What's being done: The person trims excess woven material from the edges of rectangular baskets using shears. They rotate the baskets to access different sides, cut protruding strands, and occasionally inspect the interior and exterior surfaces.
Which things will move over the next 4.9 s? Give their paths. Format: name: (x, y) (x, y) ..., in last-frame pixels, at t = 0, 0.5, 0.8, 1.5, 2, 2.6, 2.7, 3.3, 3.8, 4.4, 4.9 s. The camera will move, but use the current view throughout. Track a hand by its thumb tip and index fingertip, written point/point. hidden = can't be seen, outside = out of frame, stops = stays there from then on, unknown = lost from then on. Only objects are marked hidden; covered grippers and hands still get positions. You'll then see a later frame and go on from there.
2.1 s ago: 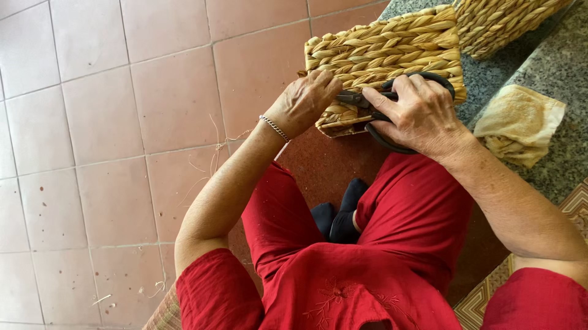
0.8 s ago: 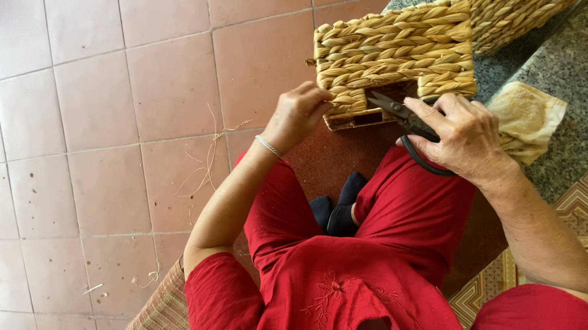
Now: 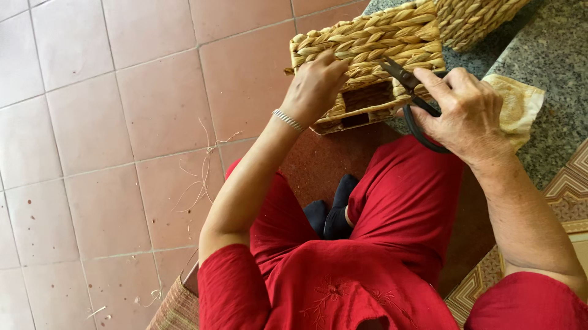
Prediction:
larger woven rectangular basket: (369, 64) (373, 64) (361, 67) (361, 67) (314, 67) (329, 95) (327, 97) (308, 103) (302, 126) (320, 138) (321, 138)
black-handled shears: (419, 95) (420, 101) (440, 83) (342, 109) (418, 94) (451, 109) (445, 111) (435, 102) (357, 167) (356, 189) (375, 180)
left hand: (341, 73)/(338, 75) (356, 62)/(351, 72) (269, 70)/(271, 52) (289, 134)/(326, 131) (328, 96)/(327, 87) (350, 121)/(356, 115) (347, 124)/(354, 116) (318, 125)/(328, 116) (255, 127)/(289, 118) (278, 148)/(281, 134) (288, 158)/(281, 137)
right hand: (407, 113)/(418, 73) (408, 112)/(413, 80) (421, 89)/(443, 59) (336, 116)/(328, 97) (400, 93)/(411, 68) (431, 111)/(447, 89) (428, 116)/(441, 92) (418, 109)/(430, 79) (346, 174)/(351, 143) (355, 199)/(346, 172) (376, 201)/(353, 170)

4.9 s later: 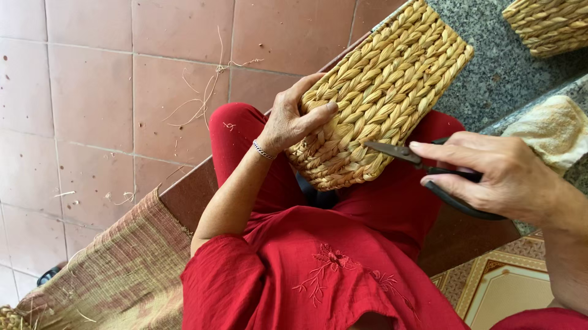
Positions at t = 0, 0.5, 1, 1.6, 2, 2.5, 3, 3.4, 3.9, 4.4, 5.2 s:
larger woven rectangular basket: (377, 93) (374, 94) (374, 92) (376, 92) (378, 92) (384, 94) (405, 92) (402, 94) (407, 92) (398, 106) (388, 59)
black-handled shears: (436, 165) (426, 162) (436, 159) (421, 157) (436, 159) (431, 169) (431, 160) (425, 160) (440, 161) (505, 123) (526, 103)
left hand: (331, 108)/(324, 76) (330, 107)/(325, 75) (331, 107)/(328, 75) (333, 105)/(331, 76) (336, 107)/(334, 75) (337, 114)/(322, 70) (367, 132)/(365, 129) (362, 134)/(372, 124) (350, 93)/(356, 87) (363, 114)/(365, 97) (341, 141)/(357, 119)
right hand: (427, 188)/(413, 146) (420, 181)/(404, 144) (418, 173)/(402, 145) (400, 172)/(403, 150) (424, 176)/(411, 142) (418, 186)/(408, 142) (413, 186)/(418, 134) (410, 181)/(408, 135) (423, 173)/(431, 129) (496, 122)/(488, 99) (516, 95)/(512, 87)

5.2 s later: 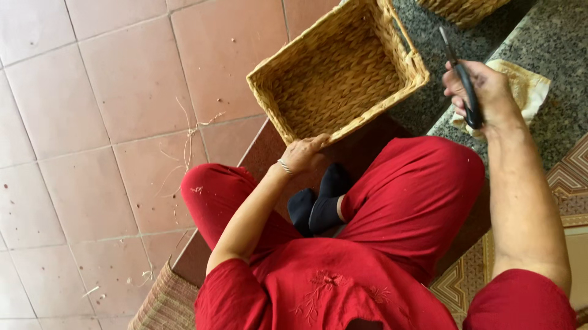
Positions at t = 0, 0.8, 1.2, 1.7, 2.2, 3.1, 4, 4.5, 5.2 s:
larger woven rectangular basket: (338, 73) (348, 82) (354, 84) (348, 71) (316, 69) (322, 59) (349, 44) (358, 36) (363, 30)
black-handled shears: (462, 81) (443, 69) (451, 71) (451, 59) (425, 83) (428, 126) (432, 115) (457, 107) (449, 99)
left hand: (319, 155)/(327, 132) (285, 117)/(291, 116) (280, 138)/(293, 138) (300, 144)/(294, 131) (328, 159)/(334, 138) (366, 140)/(373, 106) (363, 104)/(369, 82) (382, 45)/(366, 44) (377, 29)/(376, 35)
right hand: (448, 76)/(448, 69) (438, 68)/(449, 47) (438, 69)/(453, 50) (436, 58)/(449, 35) (414, 75)/(421, 63) (408, 137)/(426, 97) (407, 124)/(441, 83) (428, 114)/(466, 76) (418, 116)/(457, 67)

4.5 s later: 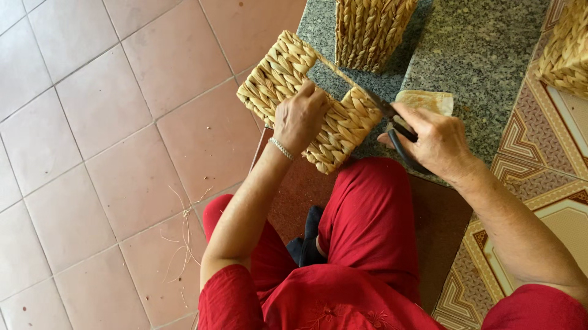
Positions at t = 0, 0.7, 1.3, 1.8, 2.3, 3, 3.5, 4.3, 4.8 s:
larger woven rectangular basket: (309, 101) (313, 95) (312, 92) (313, 94) (314, 92) (315, 83) stops
smaller woven rectangular basket: (372, 29) (372, 29) (372, 29) (372, 29) (372, 29) outside outside outside (399, 3)
black-handled shears: (399, 126) (392, 123) (371, 117) (369, 119) (364, 117) outside (440, 56) (467, 37) (470, 34)
left hand: (330, 102)/(318, 104) (324, 92)/(324, 96) (321, 86)/(328, 80) (318, 87)/(330, 77) (318, 78)/(318, 77) (312, 6)/outside outside (393, 20)/(394, 1) (393, 27)/(394, 1)
right hand: (380, 139)/(394, 104) (376, 142)/(386, 99) (365, 125)/(365, 88) (360, 124)/(367, 89) (355, 120)/(362, 86) outside (416, 53)/(441, 37) (460, 34)/(446, 19) (462, 33)/(449, 18)

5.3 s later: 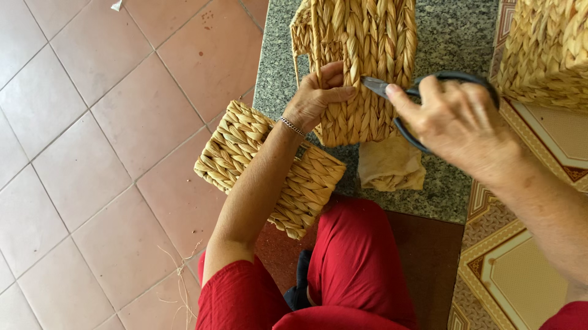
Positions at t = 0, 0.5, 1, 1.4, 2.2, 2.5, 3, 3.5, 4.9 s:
black-handled shears: (418, 101) (418, 105) (415, 108) (398, 105) (427, 29) (432, 26) (414, 28) (388, 115) (460, 141)
left hand: (350, 92)/(349, 64) (348, 92)/(344, 65) (347, 94)/(345, 66) (346, 97)/(345, 68) (342, 100)/(343, 69) (345, 96)/(343, 67) (344, 102)/(344, 74) (309, 57)/(341, 64) (359, 77)/(349, 71)
right hand: (415, 94)/(392, 84) (409, 99)/(391, 84) (405, 102)/(388, 89) (395, 102)/(375, 86) (426, 30)/(401, 9) (438, 41)/(408, 1) (416, 40)/(391, 6) (386, 116)/(374, 95) (433, 137)/(444, 123)

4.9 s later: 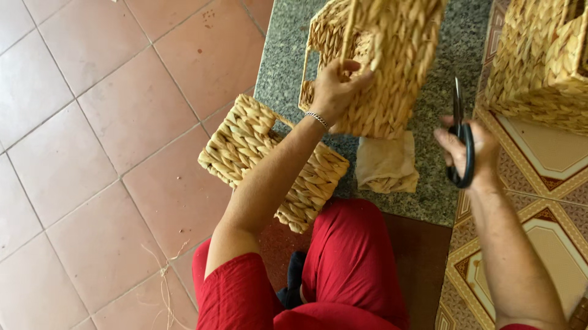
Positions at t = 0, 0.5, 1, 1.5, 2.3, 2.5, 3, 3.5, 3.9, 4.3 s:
larger woven rectangular basket: (274, 163) (274, 163) (274, 163) (274, 163) (261, 172) (258, 182) (254, 194) (237, 193) (176, 126) (200, 79)
smaller woven rectangular basket: (375, 60) (343, 6) (318, 33) (321, 53) (321, 53) (321, 53) (321, 53) (320, 54) (323, 51) (333, 55)
black-handled shears: (460, 138) (439, 169) (449, 177) (450, 179) (378, 155) (362, 146) (341, 140) (354, 103) (351, 86) (354, 83)
left hand: (369, 73)/(357, 68) outside (342, 59)/(347, 50) (334, 15)/outside (213, 162)/(207, 150) (198, 187)/(167, 179) (226, 227)/(187, 220) (210, 245)/(176, 229) (171, 210)/(132, 202) (197, 134)/(157, 122)
right hand: (436, 132)/(445, 121) (424, 163)/(427, 158) (438, 167)/(437, 163) (444, 166)/(441, 159) (363, 148)/(363, 140) (344, 146)/(347, 136) (324, 138)/(330, 127) (341, 95)/(351, 99) (336, 83)/(361, 83) (341, 83)/(357, 74)

